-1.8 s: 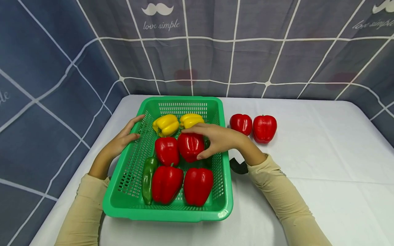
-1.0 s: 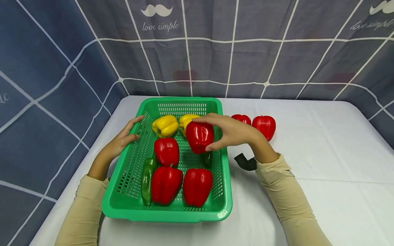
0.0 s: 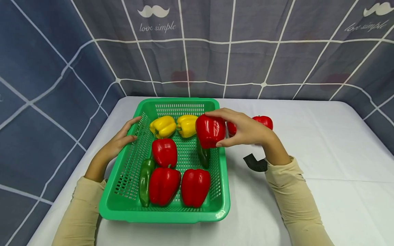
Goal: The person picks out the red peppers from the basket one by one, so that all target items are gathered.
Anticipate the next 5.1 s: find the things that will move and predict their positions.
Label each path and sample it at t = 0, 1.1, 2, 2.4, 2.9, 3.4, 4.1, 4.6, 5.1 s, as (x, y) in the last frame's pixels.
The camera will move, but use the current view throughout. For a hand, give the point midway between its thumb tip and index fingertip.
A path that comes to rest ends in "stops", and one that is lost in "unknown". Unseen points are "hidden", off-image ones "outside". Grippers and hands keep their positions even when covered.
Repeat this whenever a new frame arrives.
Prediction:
red bell pepper: (211, 131) (236, 129) (272, 127) (289, 123) (296, 123) (295, 127) (292, 131) stops
right hand: (210, 131) (233, 131) (269, 128) (285, 124) (292, 123) (293, 126) (290, 129) (293, 130) (295, 129)

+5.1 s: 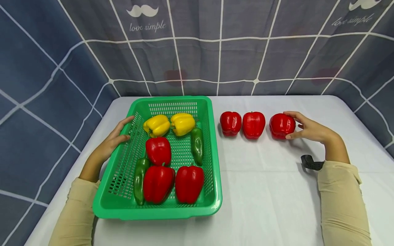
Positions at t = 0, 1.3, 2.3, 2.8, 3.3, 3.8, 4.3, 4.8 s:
right hand: (287, 124) (290, 121) (255, 119) (223, 135) (203, 149) (187, 158) (186, 168) (186, 178)

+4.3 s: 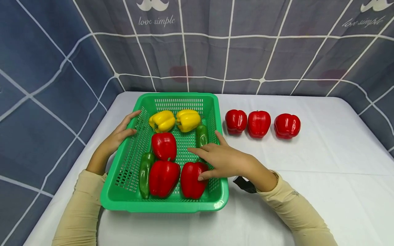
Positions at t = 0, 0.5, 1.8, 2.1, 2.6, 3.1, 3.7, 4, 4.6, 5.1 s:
red bell pepper: (195, 180) (195, 180) (190, 175) (189, 170) (199, 158) (214, 146) (226, 143) (230, 142) (240, 139) (242, 142)
right hand: (192, 165) (191, 174) (184, 178) (182, 173) (195, 158) (211, 146) (224, 143) (228, 143) (238, 140) (239, 142)

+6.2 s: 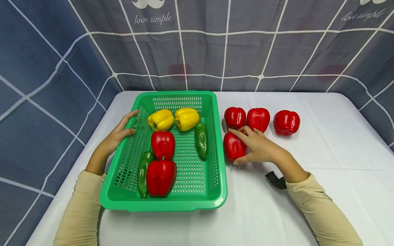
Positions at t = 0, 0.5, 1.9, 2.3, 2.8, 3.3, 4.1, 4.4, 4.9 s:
right hand: (232, 148) (232, 148) (230, 133) (214, 128) (179, 147) (161, 171) (157, 184) (158, 182) (158, 178)

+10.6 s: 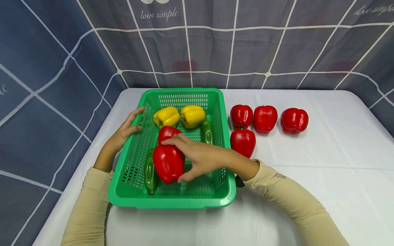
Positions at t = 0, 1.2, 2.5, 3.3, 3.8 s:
red bell pepper: (169, 163) (198, 143) (248, 130) (275, 139) (273, 143)
right hand: (168, 164) (198, 145) (252, 132) (279, 141) (276, 145)

